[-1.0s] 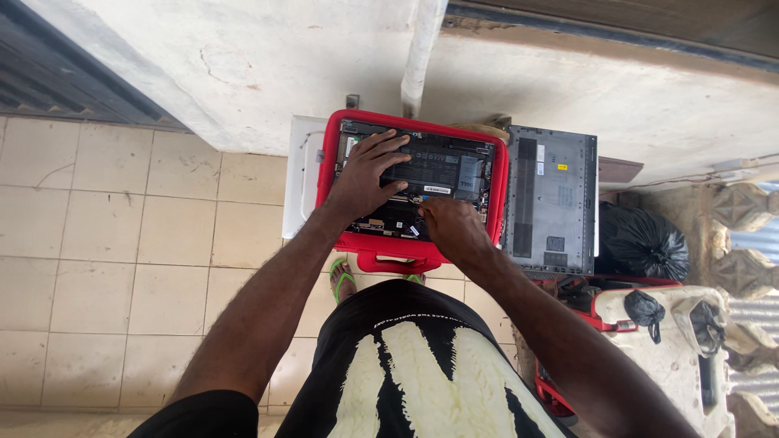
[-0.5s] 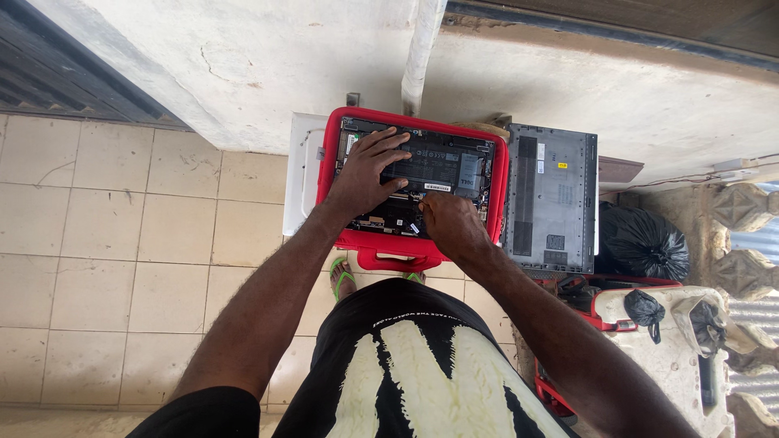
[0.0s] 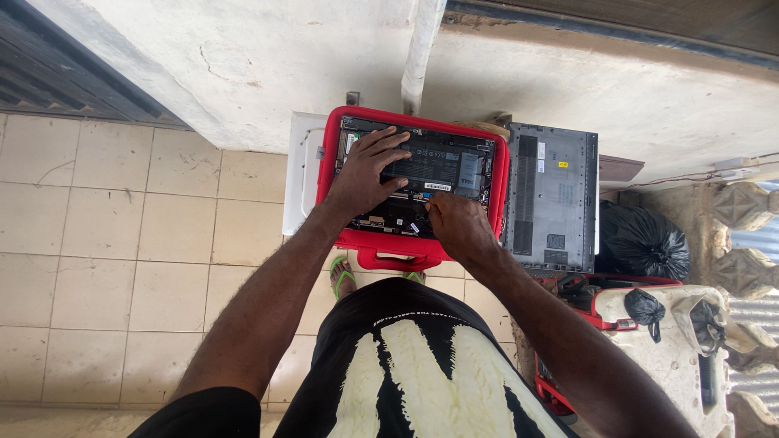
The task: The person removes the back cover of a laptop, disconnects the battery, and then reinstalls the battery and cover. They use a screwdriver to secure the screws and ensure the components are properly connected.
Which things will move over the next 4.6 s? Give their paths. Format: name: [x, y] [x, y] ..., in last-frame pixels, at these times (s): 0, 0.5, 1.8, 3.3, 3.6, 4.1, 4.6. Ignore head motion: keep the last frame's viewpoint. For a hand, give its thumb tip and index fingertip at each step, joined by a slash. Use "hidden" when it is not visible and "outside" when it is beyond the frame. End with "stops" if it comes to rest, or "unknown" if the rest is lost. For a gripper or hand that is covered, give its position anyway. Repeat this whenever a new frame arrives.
left hand: [409, 189]/[408, 159] [408, 188]/[408, 158] [408, 189]/[408, 159] [402, 184]/[406, 166] [410, 190]/[414, 152] [414, 193]/[416, 189] [412, 192]/[414, 190]
right hand: [430, 207]/[434, 216] [430, 205]/[431, 213] [431, 204]/[433, 210] [419, 196]/[411, 173] [375, 163]/[382, 136] [404, 167]/[395, 155] [429, 182]/[405, 172]

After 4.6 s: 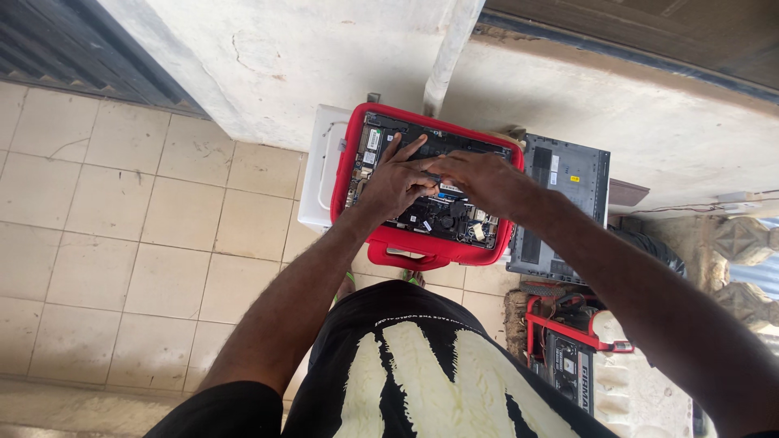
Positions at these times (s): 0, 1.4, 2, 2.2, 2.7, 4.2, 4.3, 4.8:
left hand: [431, 194]/[433, 193] [422, 190]/[435, 168] [419, 193]/[438, 174] [416, 195]/[440, 174] [411, 192]/[427, 182] [410, 191]/[432, 173] stops
right hand: [451, 185]/[429, 173] [433, 185]/[444, 164] [449, 190]/[448, 163] [457, 192]/[452, 170] [434, 195]/[438, 180] [435, 188]/[453, 161] [443, 194]/[454, 166] [453, 193]/[455, 172]

